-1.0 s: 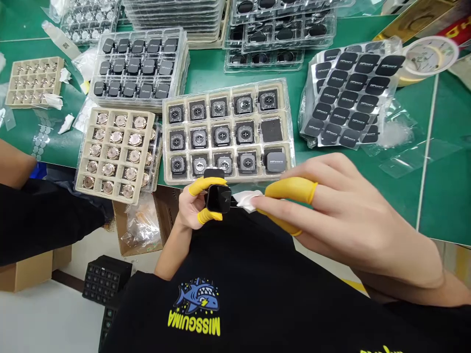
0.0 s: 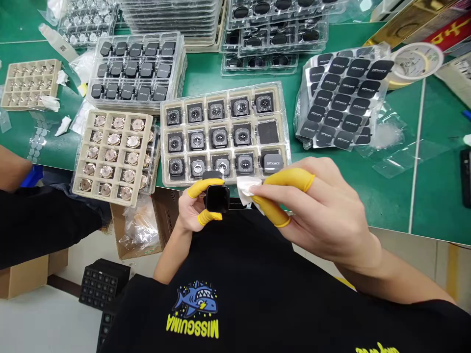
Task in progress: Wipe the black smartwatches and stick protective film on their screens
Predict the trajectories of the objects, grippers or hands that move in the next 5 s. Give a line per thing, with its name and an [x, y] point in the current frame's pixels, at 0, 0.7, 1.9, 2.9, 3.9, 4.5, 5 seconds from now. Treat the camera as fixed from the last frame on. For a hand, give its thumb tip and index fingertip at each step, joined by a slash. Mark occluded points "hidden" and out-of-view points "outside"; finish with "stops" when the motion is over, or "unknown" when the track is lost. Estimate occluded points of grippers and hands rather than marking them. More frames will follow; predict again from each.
small white wipe: [248, 189] [217, 207] [228, 193] [248, 204] [219, 217] [249, 202] [225, 208]
clear backing strip with black films: [236, 203] [232, 179] [231, 179] [232, 205] [236, 194] [230, 202] [233, 182]
black protective screen film: [213, 176] [218, 175] [215, 176] [210, 176] [219, 186] [207, 177] [217, 179]
left hand: [222, 220]/[219, 182] [229, 221]/[225, 184] [223, 221]/[220, 183] [212, 225]/[213, 186] [221, 229]/[225, 196] [211, 223]/[212, 185] [224, 225]/[222, 186]
right hand: [257, 192]/[249, 193] [234, 204]/[221, 210] [245, 194]/[221, 196] [266, 205]/[245, 211] [235, 222]/[220, 230] [264, 205]/[244, 206] [238, 210]/[221, 214]

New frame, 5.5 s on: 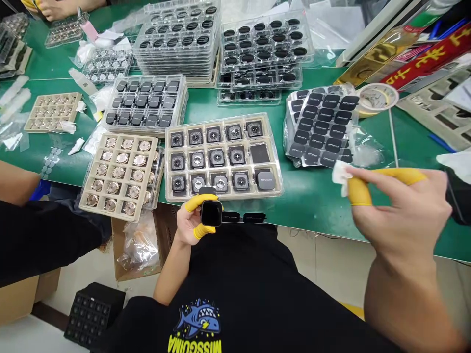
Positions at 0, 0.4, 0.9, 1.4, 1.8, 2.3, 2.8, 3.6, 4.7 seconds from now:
black smartwatch: [211, 213] [213, 211] [233, 215] [223, 207] [234, 200] [228, 200] [224, 201] [233, 202] [233, 206]
small white wipe: [341, 176] [360, 188] stops
clear backing strip with black films: [237, 215] [240, 208] [258, 209] [251, 200] [262, 185] [254, 191] [253, 196] [258, 221] [261, 227]
black protective screen film: [208, 191] [208, 188] [227, 191] [233, 187] [243, 178] [242, 178] [241, 181] [246, 185] [244, 186]
left hand: [212, 234]/[212, 199] [215, 233]/[214, 196] [235, 240]/[235, 202] [222, 221]/[222, 193] [237, 219]/[234, 185] [227, 222]/[229, 186] [221, 220]/[229, 186] [235, 222]/[235, 188] [235, 229]/[235, 192]
right hand: [348, 172]/[345, 172] [361, 181]/[359, 196] [284, 205]/[307, 166] [277, 192]/[289, 163] [267, 191]/[269, 168] [245, 189]/[246, 167] [246, 196]/[255, 165] [241, 200]/[242, 208] [248, 187]/[251, 190]

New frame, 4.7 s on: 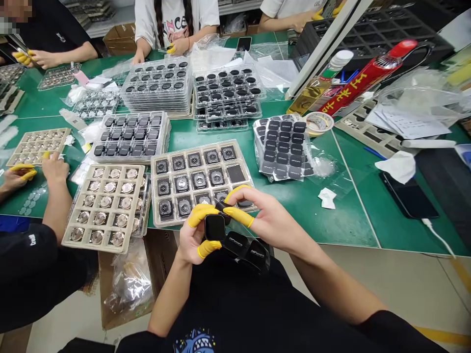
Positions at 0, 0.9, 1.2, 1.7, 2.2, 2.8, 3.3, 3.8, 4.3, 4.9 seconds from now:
black smartwatch: [215, 227] [216, 222] [212, 221] [207, 220] [201, 232] [210, 227] [213, 228] [211, 232] stops
clear backing strip with black films: [241, 245] [234, 217] [232, 220] [231, 222] [226, 222] [226, 225] [230, 227] [231, 240] stops
black protective screen film: [223, 208] [226, 197] [224, 200] [225, 204] [226, 202] [220, 204] [222, 218] [212, 229] stops
left hand: [219, 250]/[216, 214] [221, 239]/[218, 209] [216, 238]/[213, 207] [211, 236]/[208, 207] [203, 250]/[208, 218] [215, 244]/[211, 214] [219, 247]/[214, 214] [217, 254]/[212, 217] stops
right hand: [226, 208]/[230, 210] [233, 187]/[228, 189] [231, 194]/[228, 196] [234, 207]/[233, 210] [234, 195]/[231, 198] [228, 208]/[222, 210] [231, 217]/[234, 221] [211, 225]/[223, 231] [208, 226]/[221, 231] [207, 227]/[220, 230]

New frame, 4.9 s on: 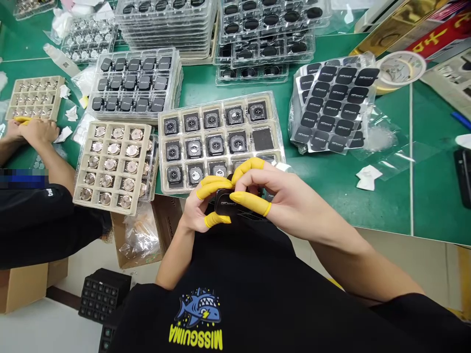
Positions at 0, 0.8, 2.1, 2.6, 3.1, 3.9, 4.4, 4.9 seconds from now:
black smartwatch: [224, 203] [226, 203] [229, 202] [226, 197] [263, 138] stops
black smartwatch: [257, 112] [257, 112] [257, 112] [257, 112] [257, 112] [255, 107] [260, 174] [232, 201]
clear backing strip with black films: [249, 214] [250, 215] hidden [245, 217] [234, 208] [235, 203] [237, 198] [240, 205]
black protective screen film: [226, 202] [227, 202] [229, 202] [226, 197] [263, 138] stops
left hand: [230, 226]/[227, 187] [230, 227]/[228, 187] [236, 222]/[232, 188] [232, 219]/[227, 186] [206, 216]/[201, 194] [205, 211]/[202, 190] [226, 207]/[225, 188] [232, 207]/[240, 198]
right hand: [225, 199]/[238, 203] [232, 193]/[236, 200] [214, 199]/[229, 200] [217, 199]/[223, 196] [262, 129]/[264, 134] [249, 116]/[250, 104] [256, 172]/[257, 166] [240, 197]/[233, 192]

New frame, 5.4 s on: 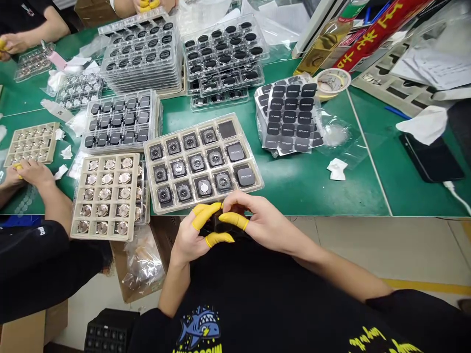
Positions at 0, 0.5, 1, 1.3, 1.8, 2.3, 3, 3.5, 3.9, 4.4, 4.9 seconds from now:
black smartwatch: [216, 223] [210, 218] [217, 214] [215, 206] [220, 205] [210, 216] [208, 214] [207, 212] [206, 220] [204, 216] [199, 213]
small white wipe: [337, 169] [337, 169] [337, 169] [337, 166] [326, 181] [212, 212] [207, 207] [228, 200] [201, 215] [212, 214] [218, 183]
clear backing strip with black films: [230, 220] [234, 225] [240, 221] [241, 216] [247, 221] [239, 234] [242, 236] [241, 240] [244, 249] [238, 241] [233, 239]
left hand: [233, 241]/[222, 205] [215, 232]/[199, 205] [219, 226]/[202, 201] [222, 221]/[204, 195] [230, 225]/[217, 194] [232, 239]/[221, 203] [225, 239]/[214, 201] [214, 240]/[203, 199] [220, 247]/[212, 206] [214, 242]/[205, 200] [212, 236]/[197, 200]
right hand: [219, 215]/[224, 216] [347, 147]/[362, 148] [337, 121]/[352, 114] [337, 156]/[343, 150] [313, 183]/[320, 177] [229, 210]/[219, 213] [221, 203]/[209, 206] [239, 201]/[228, 201] [213, 211]/[208, 215] [228, 210]/[216, 212] [225, 184]/[222, 186]

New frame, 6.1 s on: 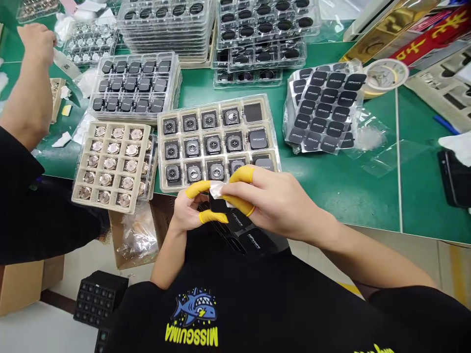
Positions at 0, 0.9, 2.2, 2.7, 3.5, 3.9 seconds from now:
black smartwatch: [218, 202] [218, 203] [219, 201] [226, 203] [205, 189] [217, 191]
small white wipe: [217, 190] [248, 187] [242, 179] [239, 189] [344, 173] [396, 167]
clear backing strip with black films: [249, 233] [252, 237] [254, 237] [254, 233] [244, 188] [260, 184]
left hand: [225, 230]/[216, 185] [221, 234]/[214, 187] [225, 228]/[214, 185] [233, 231]/[223, 187] [218, 201]/[191, 177] [234, 203]/[203, 178]
right hand: [232, 191]/[219, 191] [255, 193]/[247, 193] [250, 186]/[242, 189] [248, 194]/[237, 195] [340, 169]/[344, 176] [265, 204]/[274, 170]

